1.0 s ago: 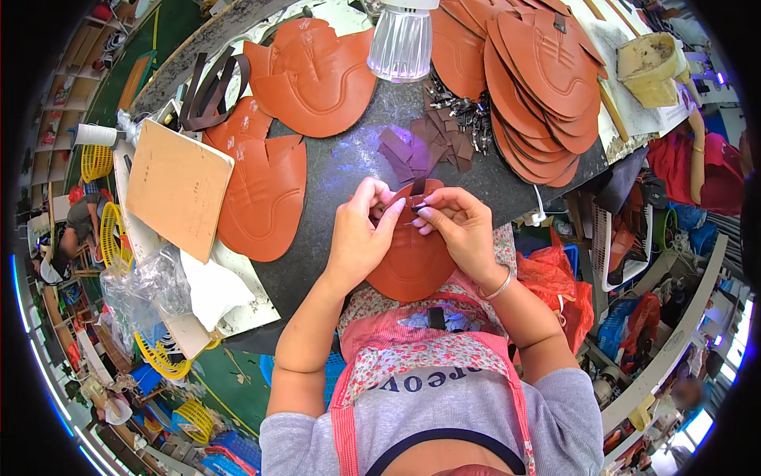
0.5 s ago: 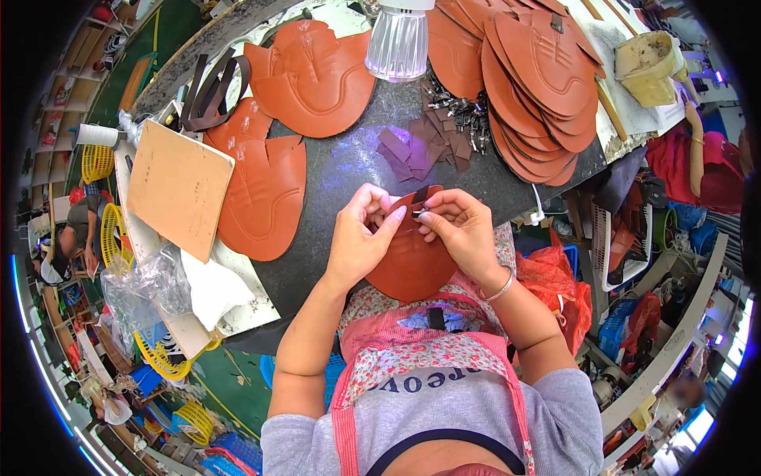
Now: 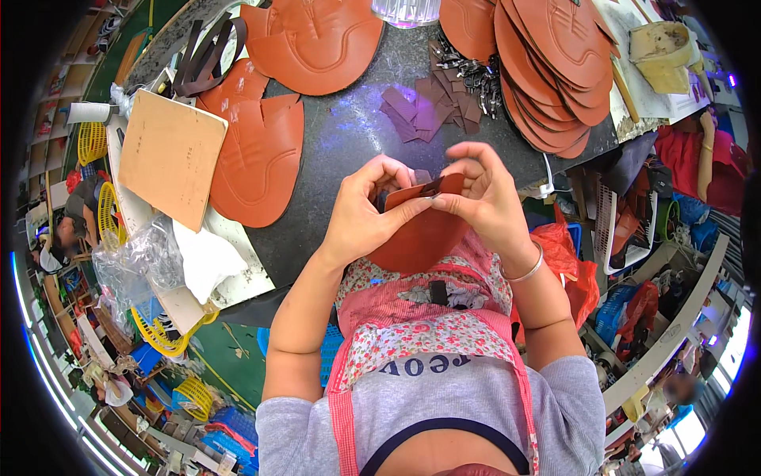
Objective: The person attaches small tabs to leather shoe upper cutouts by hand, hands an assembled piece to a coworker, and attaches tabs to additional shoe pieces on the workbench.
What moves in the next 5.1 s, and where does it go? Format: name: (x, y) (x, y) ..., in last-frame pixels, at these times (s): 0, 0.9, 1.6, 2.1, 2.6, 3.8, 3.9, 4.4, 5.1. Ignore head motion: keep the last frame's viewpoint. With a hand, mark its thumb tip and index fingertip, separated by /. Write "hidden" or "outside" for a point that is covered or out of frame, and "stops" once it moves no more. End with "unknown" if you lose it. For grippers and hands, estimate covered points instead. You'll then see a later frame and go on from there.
reddish-brown leather shoe upper: (419, 228) (421, 242) (421, 240) (471, 152) (553, 23) (562, 30) stops
reddish-brown leather shoe upper: (316, 42) (316, 42) (316, 42) (316, 42) (301, 40) (407, 232) (405, 232) (403, 254) (362, 245)
small dark brown tab: (429, 187) (421, 165) (423, 180) (506, 100) (587, 1) stops
small dark brown tab: hidden hidden hidden hidden hidden (422, 187) (421, 188) (425, 206) (432, 212)
left hand: (426, 205)/(406, 190) (415, 190)/(403, 169) (420, 200)/(406, 179) (381, 139)/(363, 114) (288, 109)/(287, 67) (409, 220)/(392, 198) (409, 220)/(393, 199) (410, 233)/(402, 219) (411, 229)/(411, 212)
right hand: (434, 199)/(449, 164) (439, 186)/(443, 166) (434, 194)/(447, 181) (509, 121)/(527, 108) (558, 24)/(566, 19) (428, 193)/(428, 182) (426, 195)/(428, 185) (421, 210)/(433, 201) (430, 221)/(424, 214)

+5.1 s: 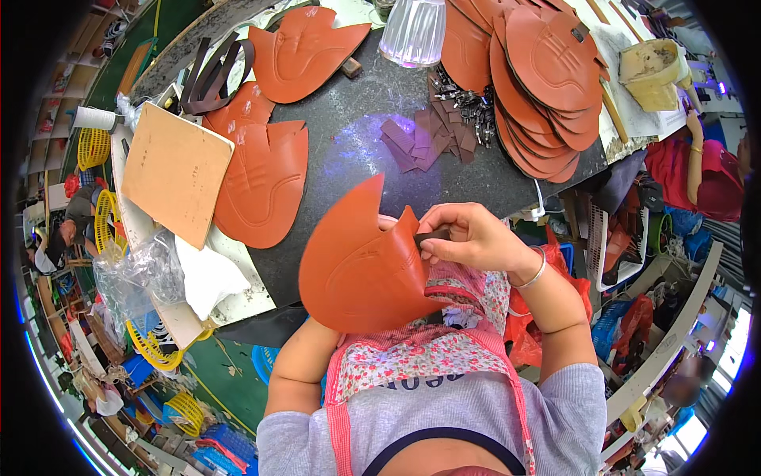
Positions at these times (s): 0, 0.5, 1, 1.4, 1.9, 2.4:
reddish-brown leather shoe upper: (363, 268) (376, 235) (407, 280) (409, 283) (410, 281) (405, 268)
small dark brown tab: (428, 237) (431, 217) (418, 227) (418, 226) (413, 229) (410, 220)
left hand: (408, 253)/(408, 237) (325, 219)/(304, 176) (403, 238)/(391, 232) (412, 242)/(402, 223) (410, 251)/(410, 240) (408, 247)/(405, 229)
right hand: (427, 245)/(420, 238) (429, 221)/(431, 218) (424, 224)/(427, 222) (422, 220)/(427, 220) (416, 218)/(422, 221) (415, 198)/(415, 193)

